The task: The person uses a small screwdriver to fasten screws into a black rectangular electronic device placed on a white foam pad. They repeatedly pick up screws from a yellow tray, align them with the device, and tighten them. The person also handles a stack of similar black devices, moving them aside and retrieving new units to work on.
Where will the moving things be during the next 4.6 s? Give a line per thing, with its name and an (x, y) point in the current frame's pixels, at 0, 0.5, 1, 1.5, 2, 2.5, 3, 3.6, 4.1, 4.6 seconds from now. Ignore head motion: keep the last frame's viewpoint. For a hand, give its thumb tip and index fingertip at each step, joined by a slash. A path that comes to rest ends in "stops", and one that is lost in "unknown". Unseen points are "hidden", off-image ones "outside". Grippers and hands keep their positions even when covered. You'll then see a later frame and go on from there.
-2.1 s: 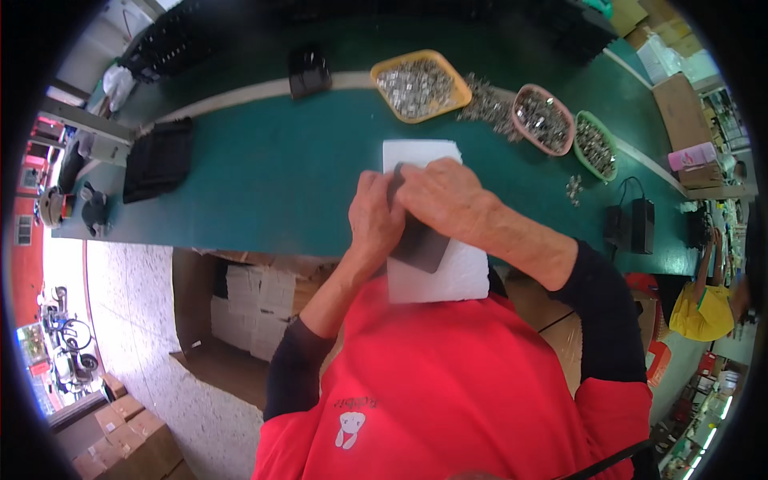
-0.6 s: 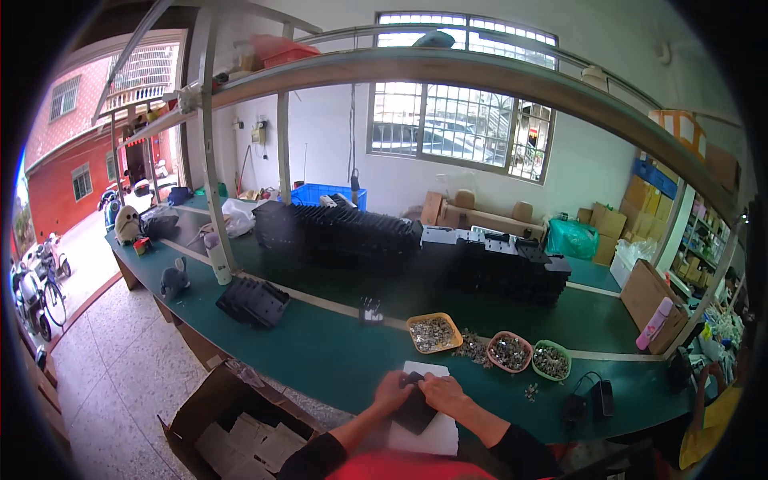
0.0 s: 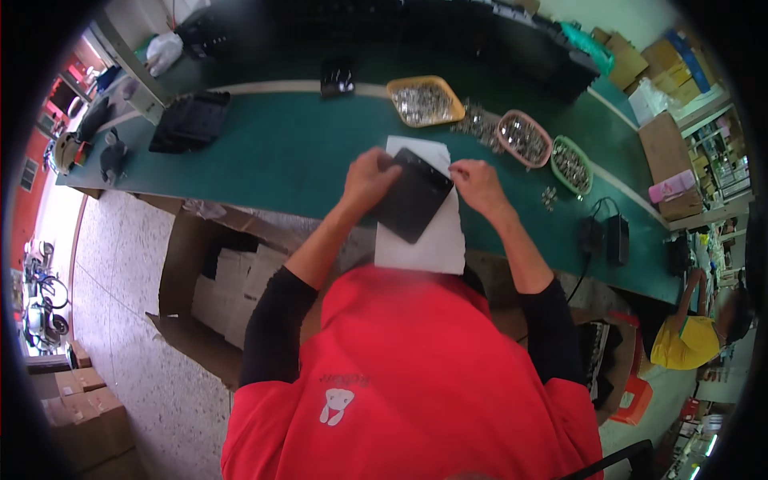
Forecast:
black plastic panel: (412, 196) (409, 198) (406, 146) (399, 175) stops
small screwdriver: (456, 170) (444, 166) (488, 151) (446, 196) (443, 196) (439, 195) (436, 197) (440, 198) (459, 163) (461, 157)
left hand: (397, 170)/(388, 163) (395, 169)/(394, 165) (421, 177)/(433, 166) (420, 213)/(427, 198) (425, 210)/(428, 186) (428, 201)/(422, 195) (429, 198)/(421, 195) (429, 205)/(424, 193) (431, 202)/(426, 172) (431, 203)/(425, 172)
right hand: (453, 170)/(452, 173) (448, 174)/(444, 169) (485, 165)/(477, 163) (452, 202)/(452, 204) (452, 198)/(453, 201) (452, 195)/(453, 199) (454, 201)/(453, 201) (456, 203)/(455, 202) (452, 144)/(447, 144) (445, 162)/(446, 154)

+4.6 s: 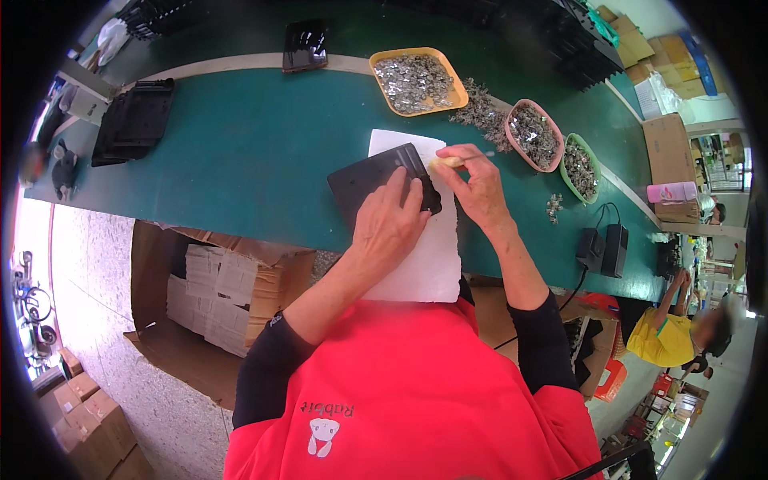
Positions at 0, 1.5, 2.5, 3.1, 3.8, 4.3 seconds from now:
black plastic panel: (378, 186) (376, 189) (380, 176) (480, 119) (597, 105) (609, 49)
small screwdriver: (461, 160) (421, 134) (458, 150) (531, 183) (624, 167) (633, 80)
left hand: (421, 216)/(416, 180) (428, 215)/(422, 181) (419, 208)/(424, 181) (488, 190)/(520, 165) (496, 196)/(531, 171) (432, 217)/(445, 190)
right hand: (441, 165)/(441, 154) (403, 138)/(415, 136) (447, 147)/(445, 152) (534, 163)/(512, 176) (616, 146)/(613, 144) (626, 73)/(628, 79)

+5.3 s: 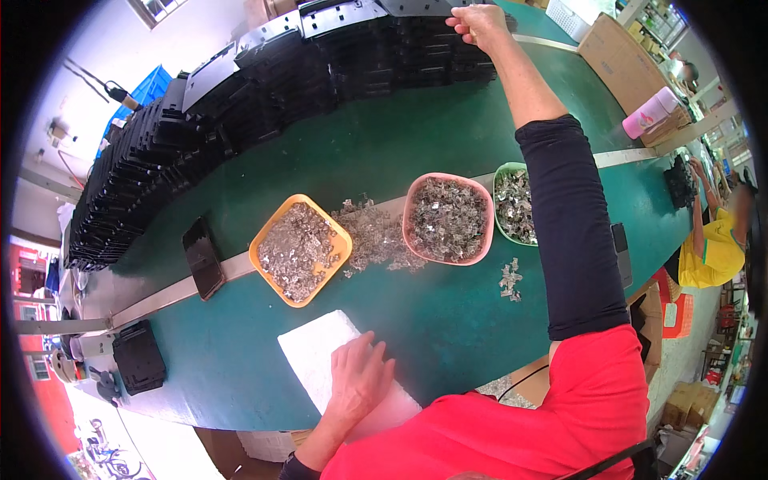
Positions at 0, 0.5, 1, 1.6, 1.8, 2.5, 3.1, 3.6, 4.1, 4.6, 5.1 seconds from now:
black plastic panel: (462, 7) (446, 8) hidden hidden hidden hidden hidden hidden hidden hidden hidden
small screwdriver: hidden hidden hidden (377, 329) (373, 341) (379, 337) (393, 335) (388, 329) (388, 327) stops
stack of black plastic panels: (138, 356) (138, 356) (138, 356) (138, 356) (138, 356) (139, 351) (143, 347) (144, 353) (170, 368) (204, 370) (211, 370)
left hand: (386, 364)/(383, 345) (387, 364)/(383, 345) (395, 355)/(388, 340) (299, 348)/(292, 344) (187, 362)/(182, 363) (149, 357)/(153, 387) (136, 353)/(142, 388) (138, 356)/(142, 390) (167, 371)/(163, 399) (204, 377)/(187, 394) (144, 366)/(135, 379)
right hand: (451, 12)/(450, 17) (446, 7)/(443, 12) (409, 95)/(406, 103) (375, 337)/(373, 331) (372, 346)/(365, 336) (375, 343)/(371, 334) (383, 338)/(380, 331) (379, 335)/(379, 330) (380, 334)/(379, 327) stops

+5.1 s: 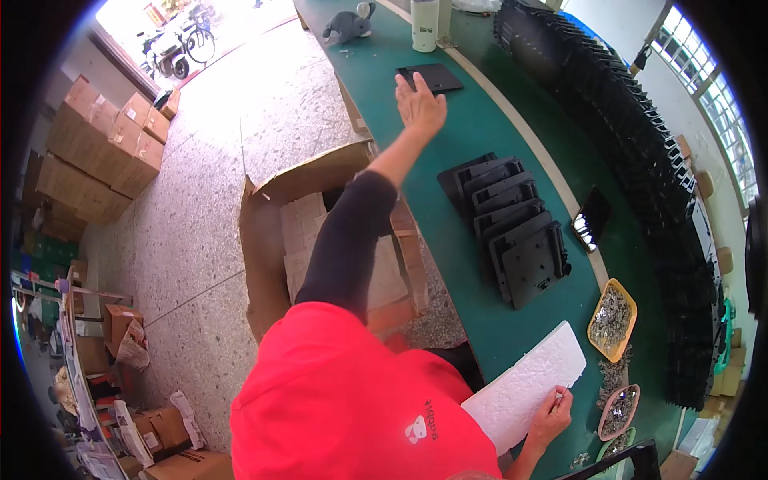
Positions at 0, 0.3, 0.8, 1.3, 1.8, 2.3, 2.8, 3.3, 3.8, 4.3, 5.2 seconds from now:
black plastic panel: (432, 79) (433, 78) (434, 82) (574, 184) (564, 418) (561, 429) (570, 430) (571, 439) (562, 429) (529, 437) (529, 437)
small screwdriver: (558, 400) (558, 398) (561, 398) (569, 410) (578, 423) (548, 432) (556, 434) (566, 437) hidden hidden hidden
white foam pad: (526, 388) (526, 388) (526, 388) (526, 388) (526, 388) (526, 388) (532, 394) (540, 397) (542, 388) (533, 400) (533, 400)
left hand: (443, 99)/(415, 78) (434, 100)/(429, 96) (434, 89)/(432, 93) (535, 185)/(542, 174) (524, 378)/(545, 374) (521, 359)/(541, 352) (532, 372)/(560, 353) (483, 414)/(524, 406) (504, 411)/(531, 404) (508, 423)/(544, 409) (448, 393)/(460, 375)
right hand: (554, 392)/(557, 390) (555, 392)/(557, 390) (557, 390)/(559, 388) (572, 390)/(572, 385) (564, 422)/(561, 426) (528, 430)/(527, 431) (545, 432)/(540, 431) (558, 430)/(554, 426) (561, 429)/(560, 426) (599, 450)/(599, 449) (593, 449)/(595, 448)

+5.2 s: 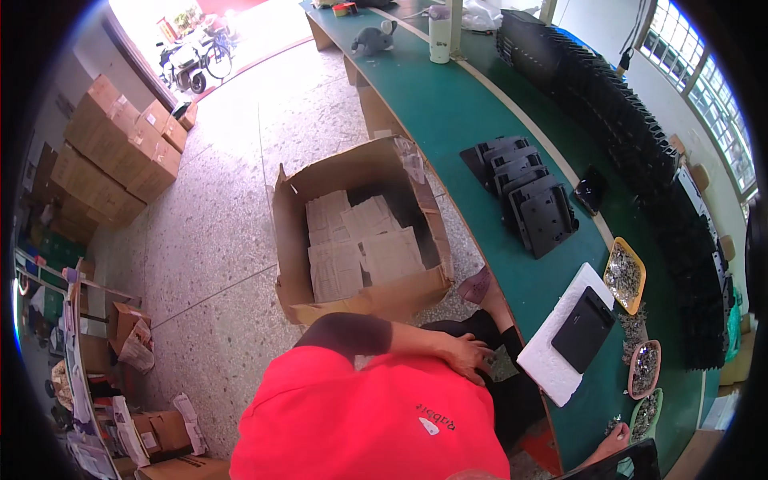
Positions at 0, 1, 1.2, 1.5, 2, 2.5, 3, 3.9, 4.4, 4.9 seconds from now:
small screwdriver: hidden hidden hidden hidden hidden (601, 381) (608, 373) (611, 363) (611, 363) (617, 374)
small metal clip: hidden hidden hidden hidden hidden (594, 378) (592, 368) (590, 360) (589, 362) (596, 371)
left hand: (476, 368)/(485, 352) (486, 348)/(491, 340) (486, 364)/(493, 349) (484, 339)/(486, 326) (502, 366)/(495, 358) (590, 371)/(590, 366) (587, 363)/(588, 367) (582, 358)/(584, 357) (580, 357)/(588, 353) (559, 365)/(572, 349)
right hand: (621, 425)/(622, 426) (621, 429)/(619, 433) (622, 426)/(620, 430) (624, 428)/(619, 432) (633, 429)/(628, 430) (604, 379)/(601, 380) (589, 367)/(588, 368) (592, 361)/(589, 363) (588, 361)/(586, 367) (599, 369)/(597, 373)

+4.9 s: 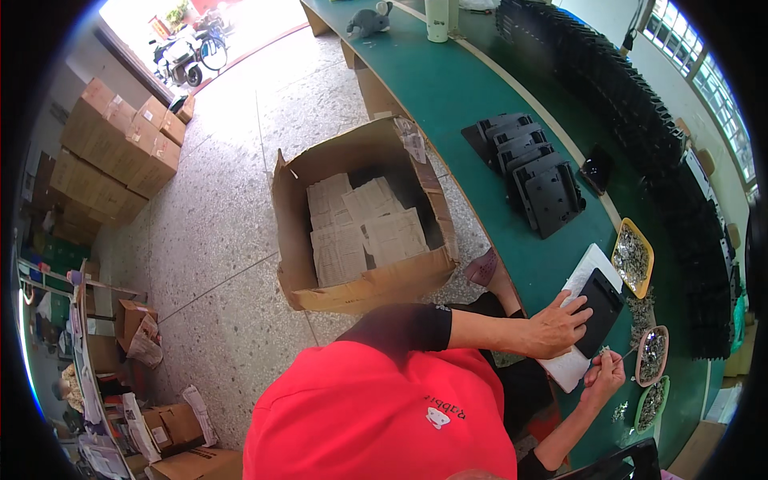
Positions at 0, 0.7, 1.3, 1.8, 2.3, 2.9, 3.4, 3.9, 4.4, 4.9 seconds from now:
black plastic panel: (596, 312) (647, 312) (640, 285) (632, 270) (630, 264) (585, 273) (595, 291) (621, 318) (622, 308) (625, 304)
small screwdriver: (625, 355) (626, 332) (628, 307) (627, 306) (621, 308) hidden hidden (611, 298) (596, 318) (592, 312)
small metal clip: (604, 352) (608, 330) (614, 311) (614, 311) hidden hidden hidden hidden hidden hidden
left hand: (567, 346)/(579, 329) (576, 344)/(598, 324) (576, 350)/(598, 325) (576, 353)/(599, 326) (578, 353)/(602, 324) (589, 359)/(608, 325) (586, 356)/(601, 328) (577, 322)/(594, 293) (573, 325)/(589, 298) (573, 325)/(590, 304)
right hand: (607, 350)/(605, 354) (611, 330)/(608, 335) (617, 314)/(613, 318) (618, 314)/(613, 319) (617, 313)/(617, 316) (627, 311)/(626, 305) (623, 313)/(622, 306) (600, 305)/(598, 297) (595, 340)/(598, 324) (587, 340)/(596, 316)

